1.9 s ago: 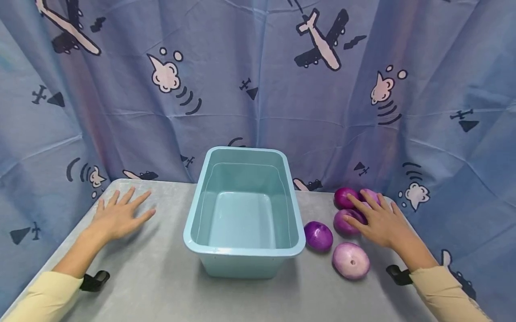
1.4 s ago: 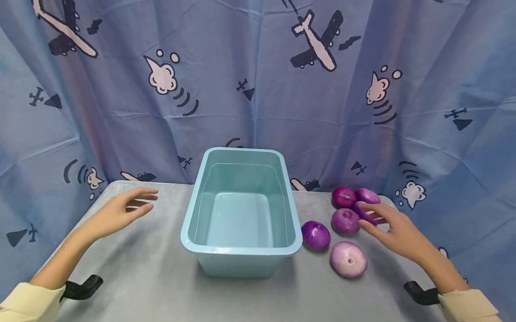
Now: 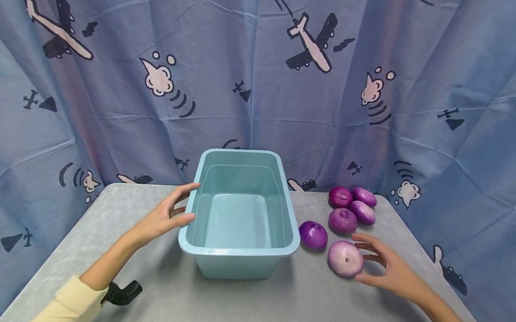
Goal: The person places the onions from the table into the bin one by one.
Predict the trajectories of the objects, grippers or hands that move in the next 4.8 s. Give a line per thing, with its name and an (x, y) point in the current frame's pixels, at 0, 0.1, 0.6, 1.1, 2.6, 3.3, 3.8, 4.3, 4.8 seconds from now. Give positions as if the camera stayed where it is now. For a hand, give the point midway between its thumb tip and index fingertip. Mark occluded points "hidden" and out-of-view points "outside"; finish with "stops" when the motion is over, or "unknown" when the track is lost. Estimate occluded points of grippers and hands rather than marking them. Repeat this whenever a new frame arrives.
large purple onion with pale base: (345, 259) (345, 259) (344, 258) (343, 258) (344, 217) (321, 193) (297, 187) (276, 195) (250, 235)
right hand: (361, 252) (357, 253) (350, 254) (346, 254) (350, 213) (328, 189) (303, 183) (288, 185) (303, 190)

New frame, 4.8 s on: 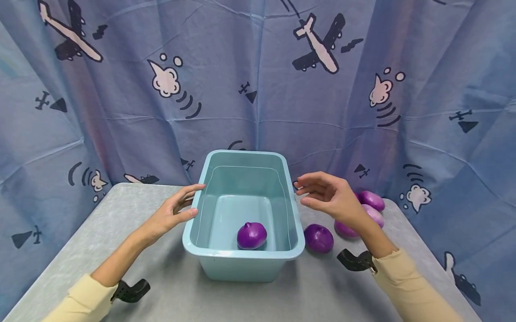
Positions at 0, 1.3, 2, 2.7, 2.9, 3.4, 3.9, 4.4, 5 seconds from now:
dark purple onion: (318, 238) (318, 238) (318, 238) (318, 237) (319, 237) (328, 226) (340, 213) (337, 200) (327, 188)
right hand: (309, 192) (339, 224) (329, 233) (324, 233) (325, 232) (336, 222) (348, 209) (346, 196) (336, 184)

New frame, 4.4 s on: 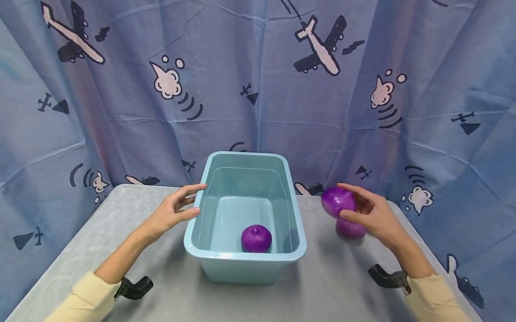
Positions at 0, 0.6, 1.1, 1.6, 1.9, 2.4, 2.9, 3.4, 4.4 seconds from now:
dark purple onion: (339, 202) (329, 190) (314, 186) (288, 186) (278, 189) (256, 249) stops
right hand: (347, 198) (338, 185) (323, 182) (297, 183) (287, 186) (304, 190) (334, 196) (358, 209) (384, 216)

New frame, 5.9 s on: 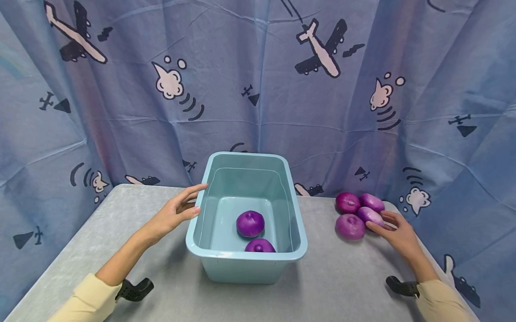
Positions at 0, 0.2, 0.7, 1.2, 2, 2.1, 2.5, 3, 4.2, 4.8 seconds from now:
flat purple and white onion: (370, 217) (370, 217) (370, 218) (371, 217) (374, 219) (375, 219) (379, 217) (375, 208) (351, 196) (329, 190)
right hand: (383, 217) (381, 217) (380, 217) (381, 216) (384, 218) (385, 218) (390, 216) (388, 208) (362, 195) (343, 189)

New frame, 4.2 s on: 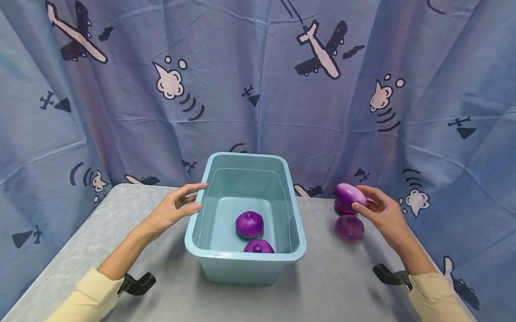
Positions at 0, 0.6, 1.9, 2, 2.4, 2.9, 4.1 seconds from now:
flat purple and white onion: (351, 197) (329, 191) (278, 211) (265, 246) stops
right hand: (361, 196) (343, 190) (297, 202) (299, 202) (319, 202) (350, 209) (375, 221)

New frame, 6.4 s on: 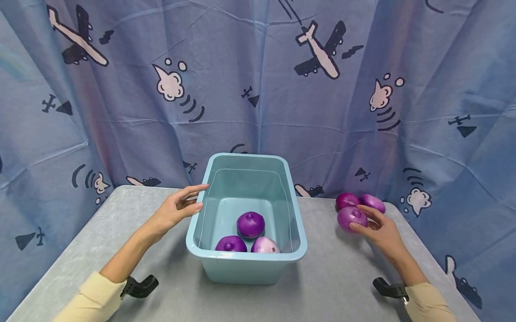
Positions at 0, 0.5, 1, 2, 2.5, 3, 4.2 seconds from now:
round light purple onion: (352, 220) (345, 216) (338, 211) (315, 199) (295, 194) (275, 195) (230, 198)
right hand: (362, 214) (356, 211) (349, 206) (328, 194) (307, 189) (286, 191) (333, 202)

